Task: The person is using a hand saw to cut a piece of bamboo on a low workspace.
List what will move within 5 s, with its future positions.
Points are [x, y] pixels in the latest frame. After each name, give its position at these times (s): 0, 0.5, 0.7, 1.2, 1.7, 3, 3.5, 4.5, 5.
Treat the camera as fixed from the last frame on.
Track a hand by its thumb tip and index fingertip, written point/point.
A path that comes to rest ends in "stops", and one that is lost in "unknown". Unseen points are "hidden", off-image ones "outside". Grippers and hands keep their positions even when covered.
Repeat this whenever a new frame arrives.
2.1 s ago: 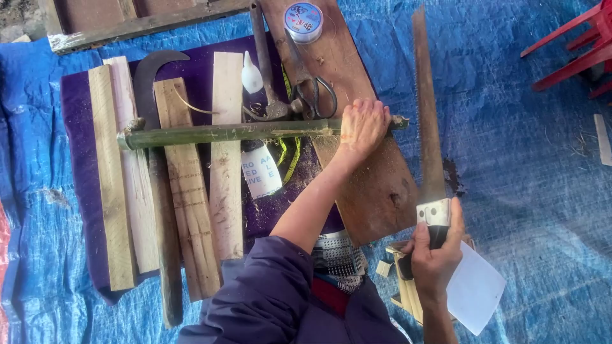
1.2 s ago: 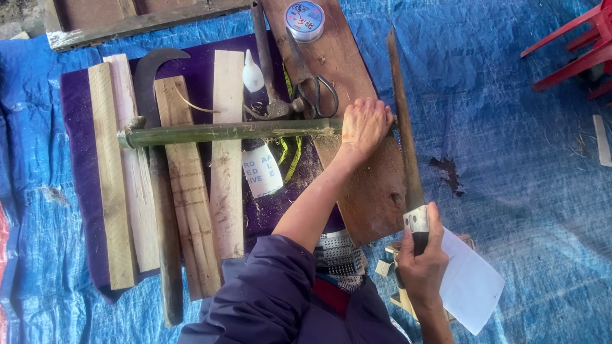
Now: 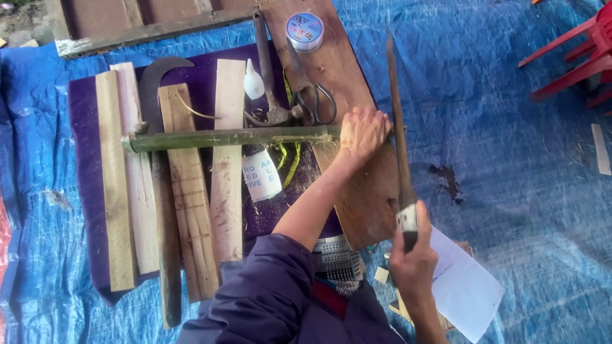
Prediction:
hand saw with black and white handle: [402, 158] [404, 156] [403, 146] [403, 159] [406, 153] [404, 135] [404, 145] [407, 146] [406, 141]
right hand: [399, 233]/[422, 203] [401, 228]/[425, 199] [398, 210]/[422, 179] [397, 229]/[425, 198] [399, 220]/[423, 188] [398, 196]/[422, 162] [402, 214]/[423, 182] [405, 212]/[429, 183] [402, 202]/[425, 170]

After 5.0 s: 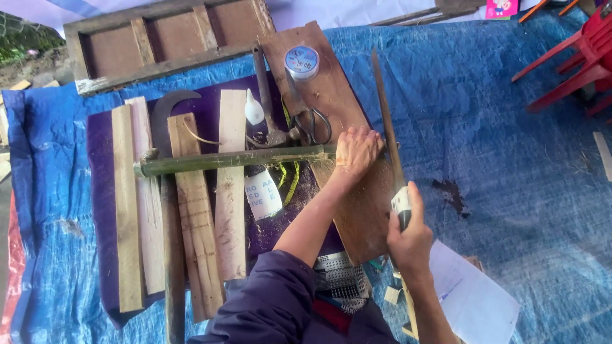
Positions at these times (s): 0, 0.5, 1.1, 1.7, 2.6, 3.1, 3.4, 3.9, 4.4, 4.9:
hand saw with black and white handle: [394, 158] [395, 163] [396, 170] [396, 166] [397, 172] [398, 178] [394, 167] [396, 178] [395, 177] [395, 168]
right hand: [394, 215]/[413, 183] [395, 222]/[414, 191] [397, 231]/[417, 200] [393, 222]/[414, 190] [393, 231]/[413, 197] [397, 242]/[417, 208] [392, 226]/[412, 191] [398, 244]/[419, 212] [394, 237]/[413, 203] [392, 224]/[414, 191]

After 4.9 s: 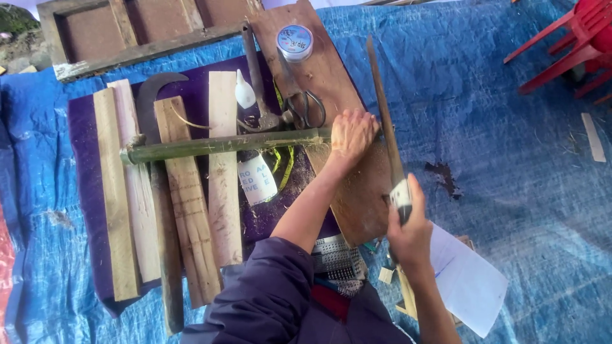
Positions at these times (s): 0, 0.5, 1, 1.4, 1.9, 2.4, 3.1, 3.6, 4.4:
right hand: [390, 205]/[411, 171] [392, 220]/[415, 186] [386, 196]/[407, 163] [387, 196]/[409, 162] [384, 211]/[405, 177] [388, 224]/[410, 192] [385, 198]/[408, 164] [389, 221]/[411, 187] [392, 223]/[415, 188]

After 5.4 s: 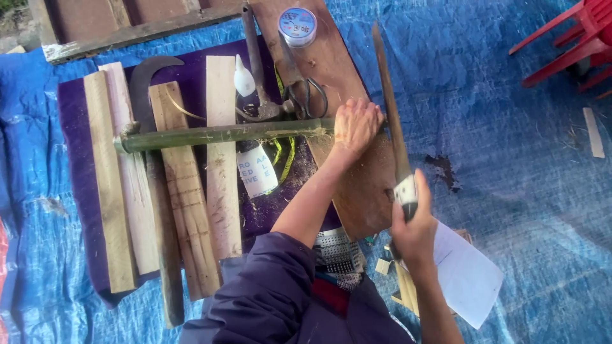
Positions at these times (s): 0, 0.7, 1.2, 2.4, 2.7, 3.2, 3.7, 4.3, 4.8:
hand saw with black and white handle: [398, 142] [400, 153] [397, 153] [439, 148] [441, 147] [429, 144] [407, 145] [404, 146] [405, 151]
green bamboo pole: [256, 131] [258, 129] [256, 130] [271, 136] [273, 138] [270, 128] [268, 129] [267, 136] [260, 136]
left hand: [378, 109]/[370, 115] [379, 106]/[372, 114] [376, 105]/[366, 114] [361, 138]/[356, 124] [361, 139]/[358, 126] [354, 126]/[353, 117] [313, 137]/[308, 115] [320, 134]/[305, 123] [320, 132]/[301, 124]
right hand: [395, 200]/[419, 165] [399, 221]/[423, 191] [394, 221]/[418, 190] [423, 226]/[447, 207] [424, 226]/[449, 208] [416, 228]/[440, 207] [401, 226]/[423, 205] stops

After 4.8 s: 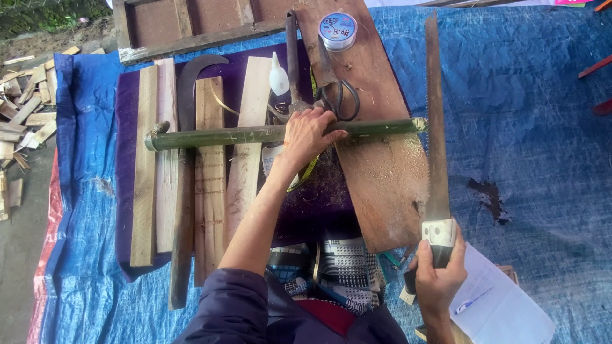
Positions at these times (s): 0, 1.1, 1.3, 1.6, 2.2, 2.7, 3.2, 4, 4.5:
hand saw with black and white handle: [438, 159] [433, 158] [432, 158] [428, 159] [426, 161] [426, 162] [428, 151] [427, 160] [424, 157]
left hand: [346, 134]/[329, 124] [345, 137]/[327, 125] [345, 138]/[326, 125] [344, 138]/[326, 125] [345, 137]/[327, 124] [391, 125]/[384, 119] [402, 111]/[394, 122] stops
right hand: [425, 243]/[453, 220] [424, 242]/[453, 219] [424, 243]/[451, 219] [421, 242]/[447, 219] [421, 243]/[448, 220] [422, 243]/[452, 214] [423, 231]/[453, 200] [421, 241]/[448, 212] [416, 239]/[445, 209]

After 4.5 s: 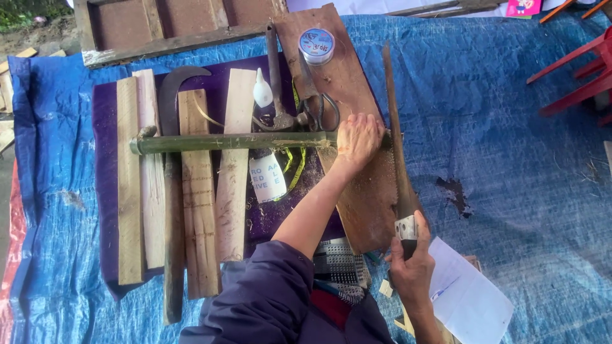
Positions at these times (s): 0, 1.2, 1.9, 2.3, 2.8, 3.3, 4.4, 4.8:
hand saw with black and white handle: [400, 166] [398, 159] [399, 157] stops
right hand: [396, 239]/[419, 212] [394, 228]/[418, 201] [395, 226]/[419, 201] [394, 225]/[416, 196] [393, 222]/[416, 195] [393, 212]/[414, 183] [394, 220]/[417, 192] [396, 220]/[418, 190]

